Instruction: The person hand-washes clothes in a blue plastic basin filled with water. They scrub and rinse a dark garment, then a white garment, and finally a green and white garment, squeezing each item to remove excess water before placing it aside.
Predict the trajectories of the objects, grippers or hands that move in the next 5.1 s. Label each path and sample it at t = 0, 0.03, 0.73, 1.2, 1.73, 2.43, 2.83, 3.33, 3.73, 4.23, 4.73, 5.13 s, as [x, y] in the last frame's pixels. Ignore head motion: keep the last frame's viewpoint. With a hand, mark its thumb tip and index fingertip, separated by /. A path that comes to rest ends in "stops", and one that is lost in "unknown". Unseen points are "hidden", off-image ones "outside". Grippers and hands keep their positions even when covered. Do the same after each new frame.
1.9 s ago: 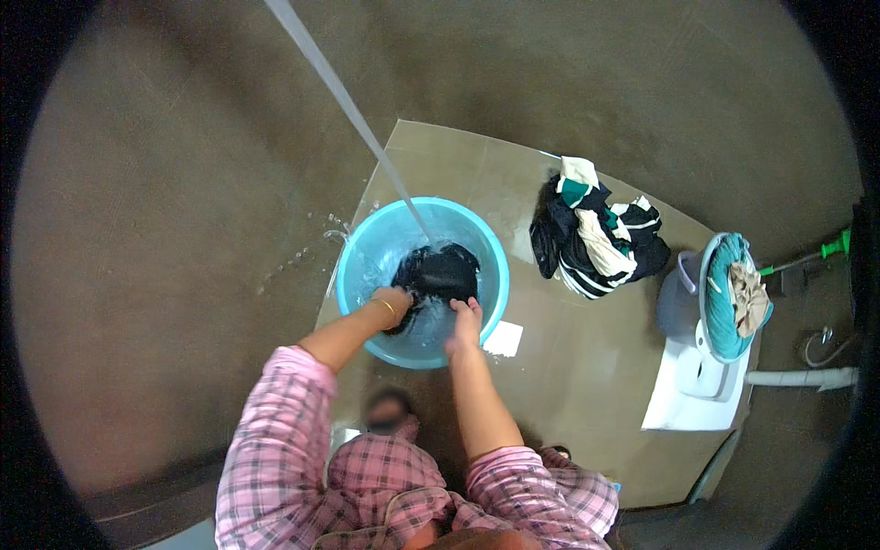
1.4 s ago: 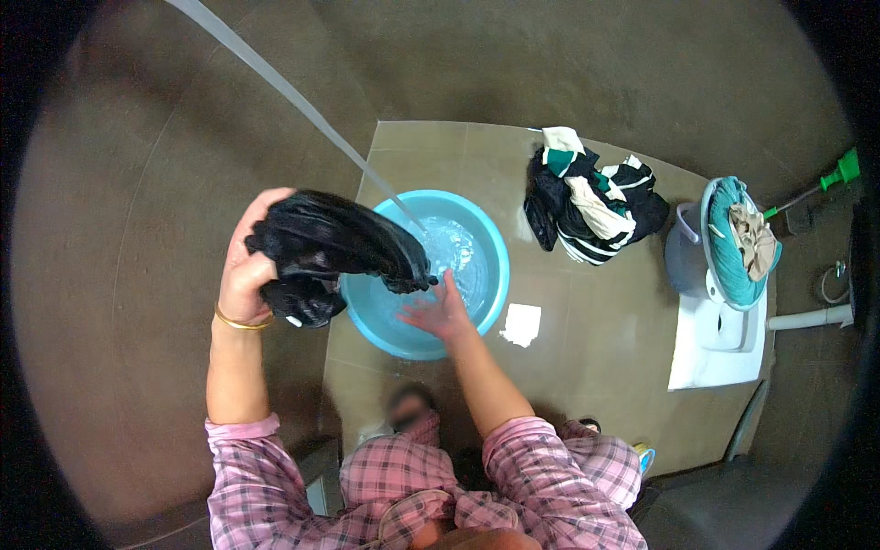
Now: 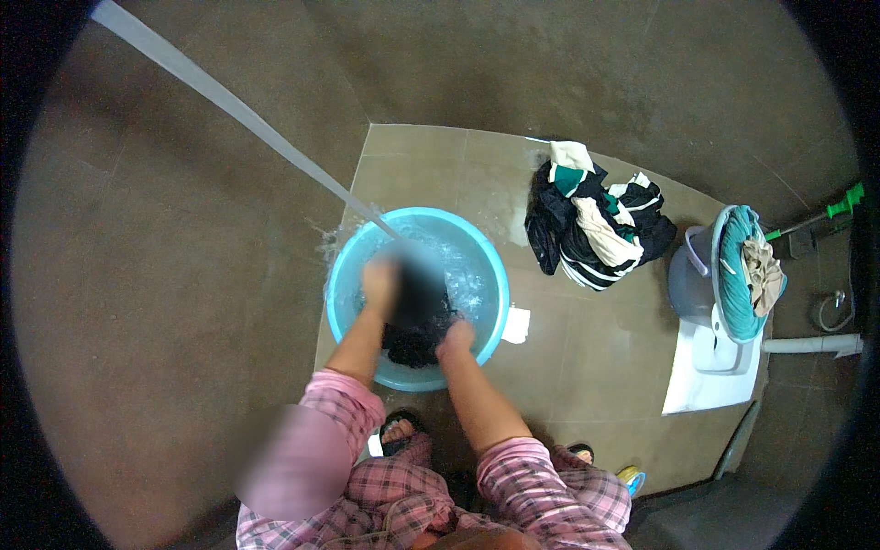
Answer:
black garment: [417, 316] [411, 322] [432, 334] [432, 313] [429, 331] [401, 327] [386, 269] [398, 332] [350, 311] [313, 298] [418, 300] [419, 297]
left hand: [400, 263]/[396, 255] [403, 269]/[399, 260] [474, 362]/[465, 347] [418, 286]/[412, 260] [422, 304]/[423, 275] [401, 267]/[397, 275] [260, 254]/[259, 238] [339, 349]/[345, 321] [320, 344]/[308, 317] [381, 346]/[364, 300] [410, 330]/[402, 281] [400, 313]/[394, 286]
right hand: [451, 311]/[450, 305] [446, 312]/[447, 306] [436, 301]/[426, 291] [459, 289]/[471, 269] [444, 308]/[454, 300] [424, 291]/[409, 293] [487, 216]/[488, 217] [449, 312]/[459, 300] [346, 348]/[381, 274] [300, 374]/[330, 291] [444, 307]/[448, 270] [447, 303]/[464, 281]

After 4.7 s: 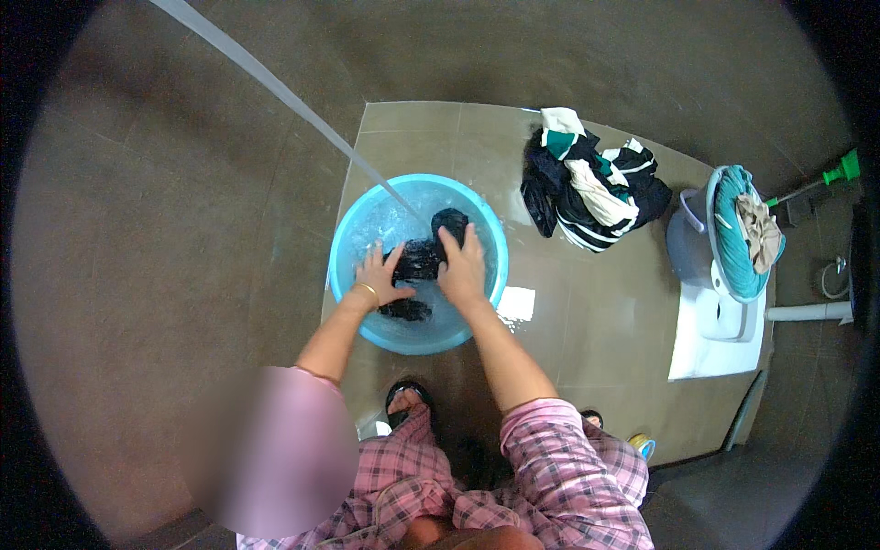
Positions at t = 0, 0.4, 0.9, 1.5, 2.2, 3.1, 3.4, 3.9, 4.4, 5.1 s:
black garment: [419, 261] [420, 260] [409, 261] [408, 247] [400, 267] [401, 304] [409, 287] [410, 281] [418, 267] [428, 271]
left hand: [412, 294]/[402, 243] [401, 278]/[395, 251] [399, 281]/[397, 247] [424, 308]/[389, 230] [421, 279]/[402, 260] [417, 246]/[407, 239] [400, 242]/[390, 241] [478, 294]/[468, 279] [382, 228]/[380, 224] [496, 305]/[494, 294]
right hand: [446, 267]/[449, 229] [449, 264]/[465, 242] [456, 235]/[448, 246] [446, 205]/[407, 201] [406, 243]/[389, 245] [422, 283]/[419, 265] [438, 278]/[443, 259] [468, 236]/[437, 239] [443, 246]/[447, 235] [466, 232]/[440, 242]

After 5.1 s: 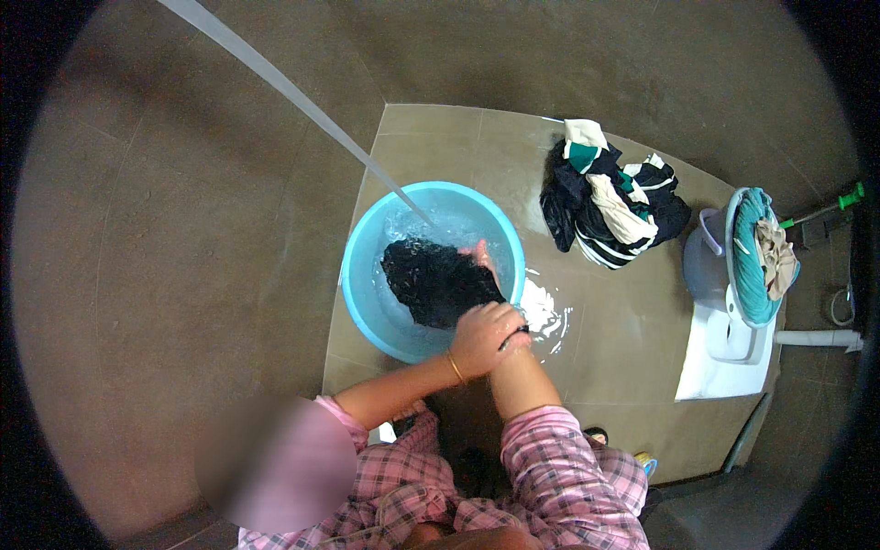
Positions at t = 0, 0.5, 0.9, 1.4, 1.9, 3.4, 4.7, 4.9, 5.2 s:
black garment: [440, 283] [437, 293] [427, 281] [416, 261] [426, 290] [422, 292] [439, 265] [434, 263] [424, 277]
left hand: [507, 321]/[505, 310] [425, 274]/[414, 253] [359, 234]/[362, 236] [295, 244]/[292, 253] [363, 306]/[362, 295] [369, 293]/[379, 280] [426, 308]/[400, 266] [410, 312]/[402, 286] [395, 295]/[403, 266]
right hand: [480, 245]/[453, 254] [454, 284]/[457, 253] [469, 249]/[481, 241] [522, 198]/[535, 199] [499, 264]/[508, 256] [442, 298]/[444, 287] [461, 257]/[457, 228] [436, 294]/[439, 267] [448, 253]/[456, 256]

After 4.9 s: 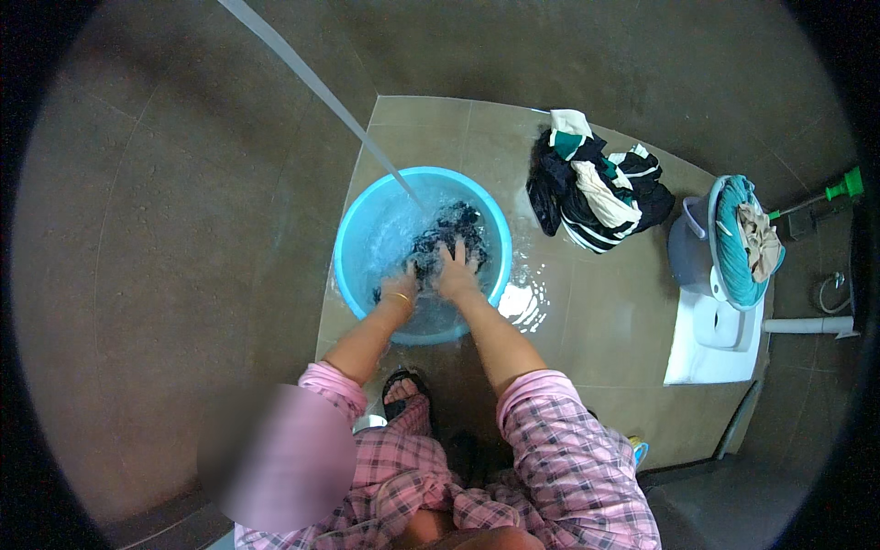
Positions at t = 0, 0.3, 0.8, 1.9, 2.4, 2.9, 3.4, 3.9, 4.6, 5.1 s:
black garment: [437, 245] [429, 253] [403, 237] [410, 247] [436, 258] [390, 237] [454, 206] [430, 270] [411, 206] [416, 237]
left hand: [411, 292]/[404, 267] [401, 266]/[410, 238] [358, 203]/[352, 164] [407, 245]/[397, 233] [410, 285]/[414, 251] [436, 289]/[426, 231] [401, 254]/[394, 233] [409, 280]/[408, 258] [403, 242]/[335, 180] [445, 261]/[418, 235]
right hand: [438, 274]/[442, 248] [451, 234]/[459, 238] [427, 239]/[410, 209] [422, 209]/[424, 227] [463, 259]/[457, 246] [404, 239]/[400, 227] [511, 162]/[505, 146] [448, 244]/[462, 248] [456, 183]/[411, 170] [416, 196]/[404, 206]

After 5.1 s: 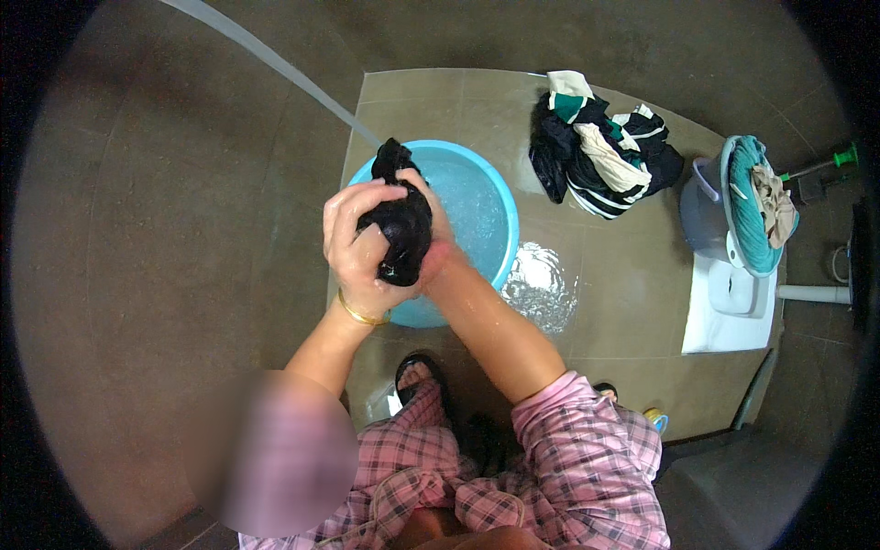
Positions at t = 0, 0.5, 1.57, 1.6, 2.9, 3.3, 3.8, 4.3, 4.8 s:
black garment: [399, 220] [410, 214] [377, 231] [366, 226] [427, 228] [407, 201] [434, 231] [422, 222] [404, 308]
left hand: [433, 243]/[399, 218] [385, 240]/[359, 228] [363, 243]/[356, 216] [360, 242]/[352, 207] [421, 269]/[394, 220] [382, 231]/[429, 245] [404, 219]/[407, 222] [394, 219]/[456, 227] [400, 237]/[450, 222]
right hand: [395, 174]/[383, 186] [431, 180]/[464, 177] [443, 237]/[421, 177] [431, 247]/[404, 177] [456, 245]/[452, 229] [431, 186]/[415, 167] [459, 256]/[453, 248] [452, 224]/[439, 208] [411, 343]/[390, 318]

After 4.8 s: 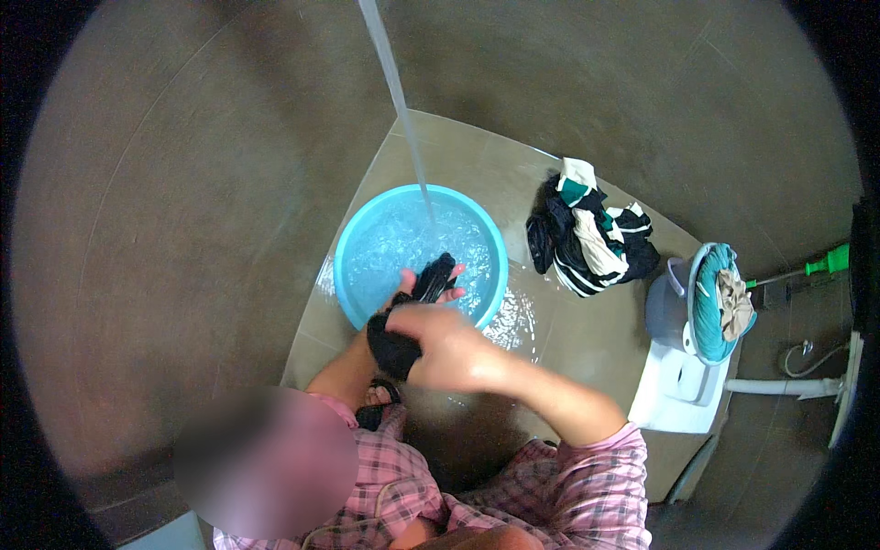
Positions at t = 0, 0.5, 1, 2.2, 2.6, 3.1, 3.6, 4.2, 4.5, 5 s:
black garment: [401, 327] [455, 258] [455, 249] [452, 290] [465, 366] [529, 319] [558, 303] [692, 264] [680, 345] [595, 390]
left hand: [410, 265]/[454, 264] [401, 256]/[475, 255] [393, 262]/[482, 245] [418, 251]/[424, 241] [485, 315]/[496, 356] [535, 247]/[561, 258] [534, 277]/[575, 282] [692, 236]/[710, 231] [678, 386]/[683, 389] [588, 442]/[590, 438]
right hand: [409, 356]/[394, 330] [507, 260]/[468, 244] [509, 239]/[446, 231] [466, 304]/[457, 283] [446, 421]/[440, 413] [526, 349]/[507, 319] [520, 387]/[511, 372] [725, 227]/[711, 199] [664, 291]/[655, 296] [582, 358]/[576, 367]

